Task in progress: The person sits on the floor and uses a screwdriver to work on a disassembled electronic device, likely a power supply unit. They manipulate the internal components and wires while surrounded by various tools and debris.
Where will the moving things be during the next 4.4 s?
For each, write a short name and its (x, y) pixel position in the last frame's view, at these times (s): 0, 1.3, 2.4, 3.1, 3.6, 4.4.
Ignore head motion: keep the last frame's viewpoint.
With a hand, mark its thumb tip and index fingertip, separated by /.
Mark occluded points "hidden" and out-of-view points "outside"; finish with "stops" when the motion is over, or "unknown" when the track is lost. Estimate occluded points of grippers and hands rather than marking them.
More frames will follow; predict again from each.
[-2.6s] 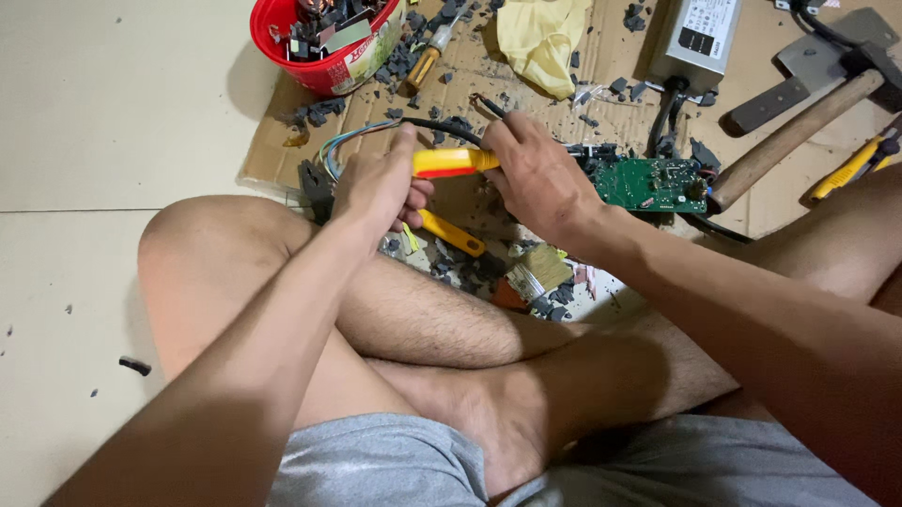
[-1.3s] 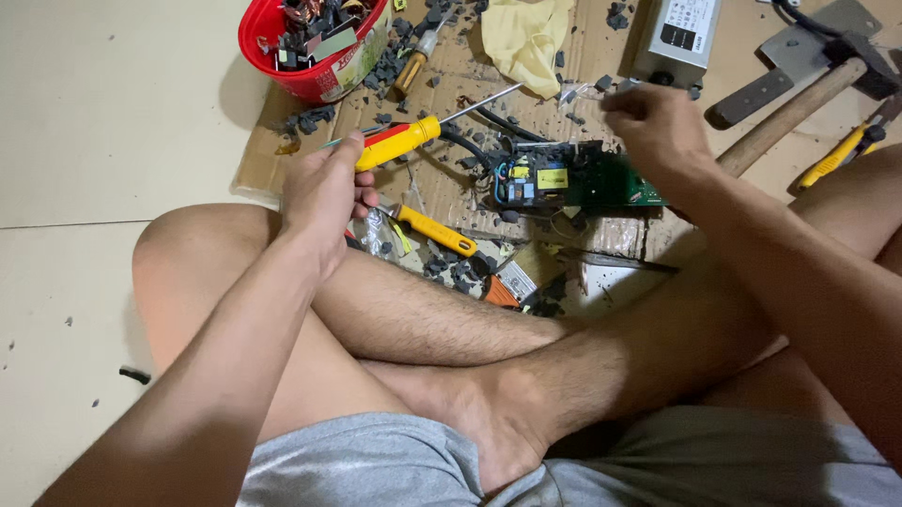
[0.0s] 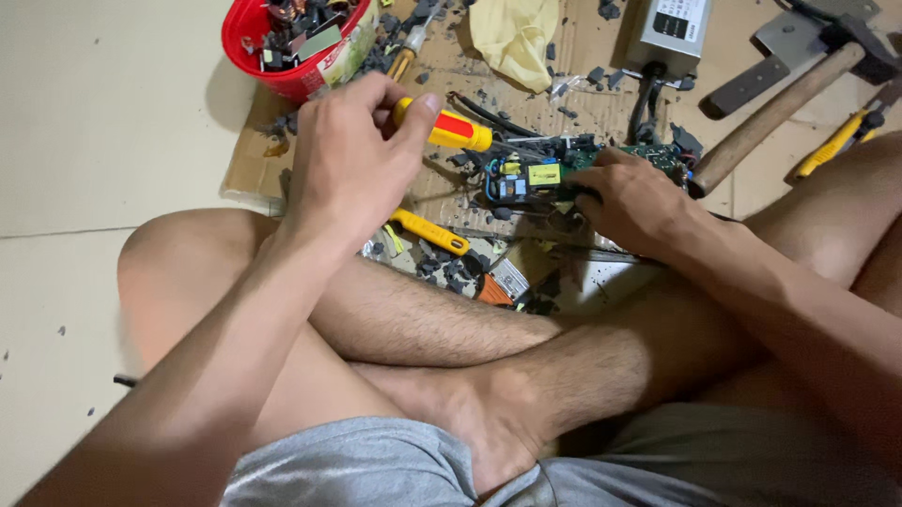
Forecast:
yellow and red screwdriver: (472, 135) (516, 116) (411, 162) (401, 164) (418, 159) (492, 186)
green power supply circuit board with cable: (581, 176) (585, 177) (561, 172) (562, 183) (569, 175) (548, 200)
left hand: (435, 96)/(412, 131) (499, 75)/(473, 88) (357, 143)/(363, 181) (345, 155)/(358, 194) (350, 147)/(361, 166) (482, 202)/(460, 187)
right hand: (582, 198)/(560, 177) (581, 183)/(571, 184) (567, 178)/(569, 168) outside (611, 210)/(616, 149) (580, 259)/(591, 183)

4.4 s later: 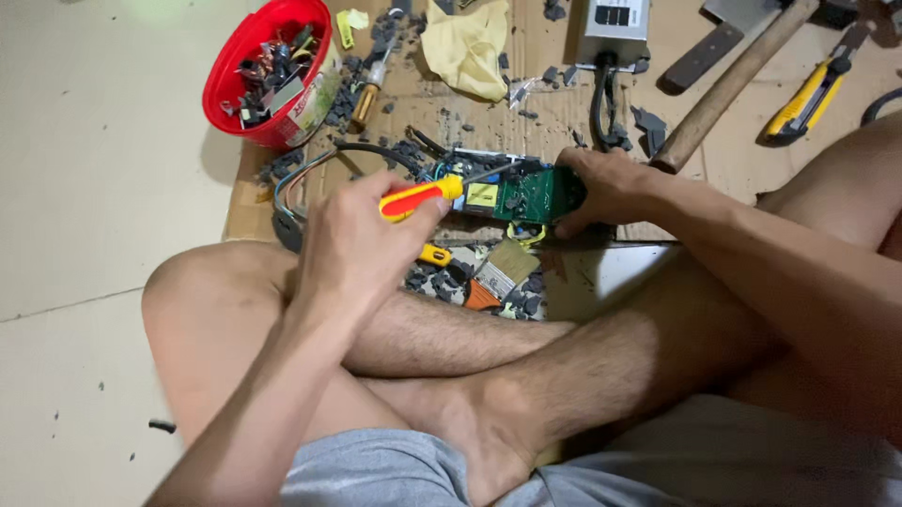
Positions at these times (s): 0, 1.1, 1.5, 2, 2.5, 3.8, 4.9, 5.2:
yellow and red screwdriver: (443, 189) (455, 184) (464, 178) (464, 182) (474, 199) (461, 217) (469, 222) (456, 208)
green power supply circuit board with cable: (516, 193) (519, 176) (523, 177) (520, 174) (514, 186) stops
left hand: (433, 204)/(417, 194) (449, 188)/(426, 197) (458, 186)/(434, 191) (466, 187)/(425, 219) (482, 200)/(452, 247) (449, 209)/(457, 232) (460, 208)/(468, 243) (455, 234)/(428, 218)
right hand: (559, 244)/(562, 171) (543, 161)/(541, 173) (542, 163)/(544, 183) (534, 168)/(548, 184) (537, 172)/(532, 163) (533, 174)/(534, 159) stops

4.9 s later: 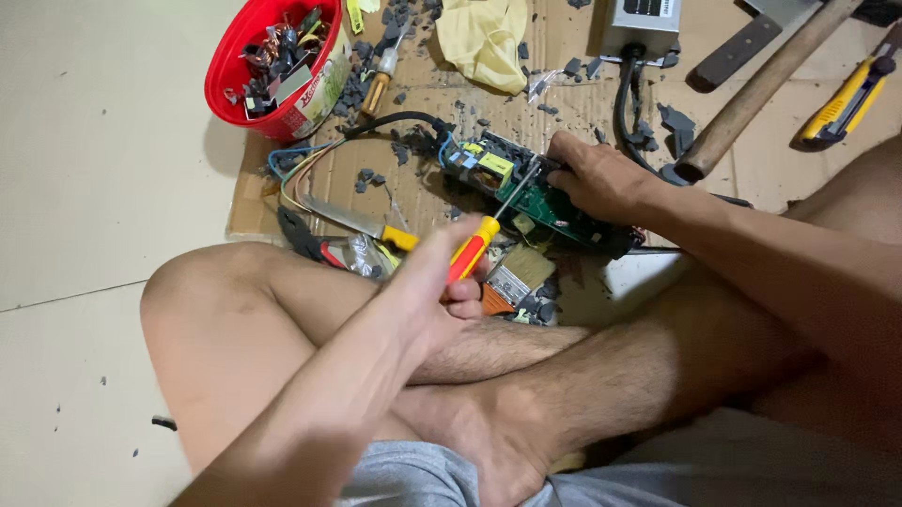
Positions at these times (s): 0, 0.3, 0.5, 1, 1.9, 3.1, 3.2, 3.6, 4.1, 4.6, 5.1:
yellow and red screwdriver: (486, 230) (473, 215) (478, 227) (476, 228) (499, 218) (502, 229) (490, 227) (490, 228) (482, 222) (487, 230) (491, 231)
left hand: (477, 215)/(485, 251) (472, 242)/(442, 224) (455, 221)/(468, 268) (482, 255)/(466, 265) (476, 219)/(495, 260) (513, 267)/(482, 239) (488, 260)/(471, 234) (514, 248)/(475, 262) (476, 253)/(456, 226) (489, 266)/(450, 234) (508, 252)/(458, 229)
right hand: (552, 175)/(554, 162) (549, 181)/(551, 165) (552, 178)/(552, 163) (525, 197)/(527, 212) (524, 186)/(513, 212) (533, 239)/(552, 160) stops

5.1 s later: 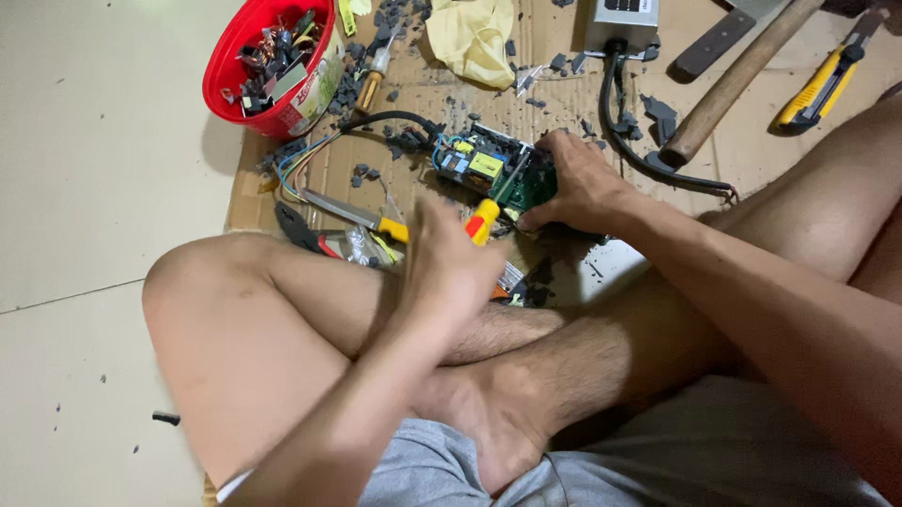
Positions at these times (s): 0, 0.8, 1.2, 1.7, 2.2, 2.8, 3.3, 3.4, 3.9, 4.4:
yellow and red screwdriver: (486, 213) (486, 214) (478, 198) (487, 205) (488, 218) (475, 213) (477, 209) (477, 211) (468, 204) (468, 202)
left hand: (502, 231)/(454, 212) (462, 222)/(481, 234) (476, 204)/(461, 212) (473, 240)/(466, 209) (483, 208)/(488, 255) (496, 228)/(453, 251) (445, 199)/(462, 221) (479, 242)/(432, 215) (454, 244)/(428, 206) (435, 246)/(428, 204)

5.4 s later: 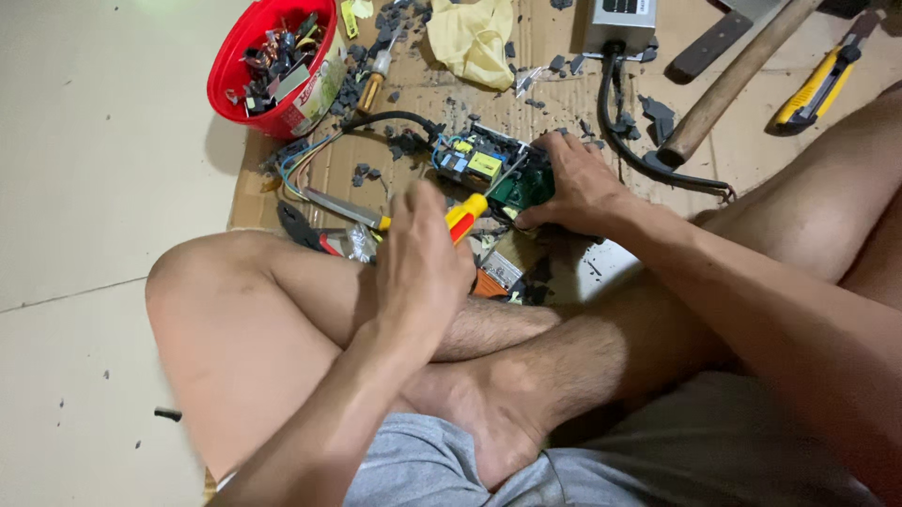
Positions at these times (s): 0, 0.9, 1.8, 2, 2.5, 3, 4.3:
left hand: (456, 237)/(439, 211) (503, 242)/(463, 227) (456, 214)/(485, 245) (479, 235)/(444, 209) (499, 235)/(457, 245) (472, 239)/(439, 213) (452, 204)/(491, 251)

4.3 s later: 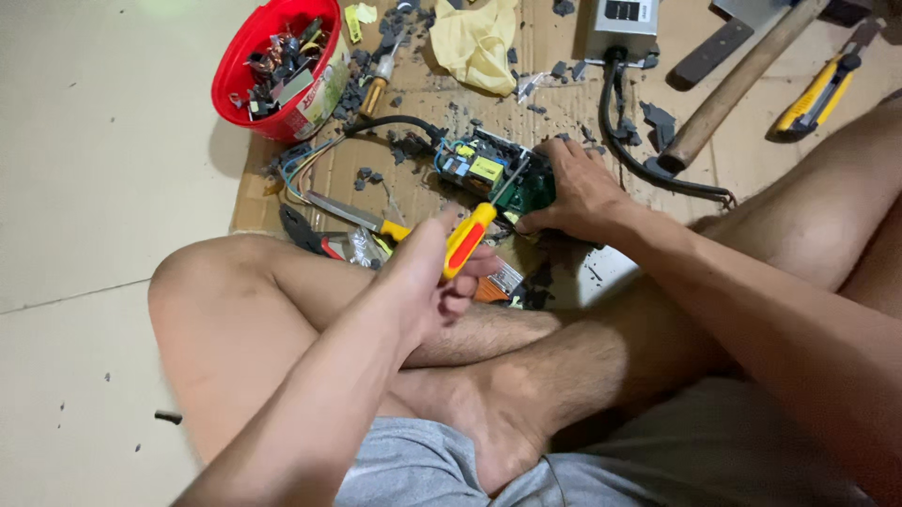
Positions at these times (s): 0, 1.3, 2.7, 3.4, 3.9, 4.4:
yellow and red screwdriver: (482, 215) (484, 207) (450, 218) (464, 230) (474, 206) (475, 200)
left hand: (453, 210)/(492, 256) (470, 203)/(476, 229) (444, 211)/(448, 247) (460, 234)/(452, 271) (479, 218)/(461, 241) (474, 207)/(460, 226)
right hand: (517, 223)/(538, 152) (518, 222)/(541, 149) (521, 231)/(532, 145) (520, 224)/(530, 161) (551, 197)/(555, 170) (552, 197)/(558, 168)

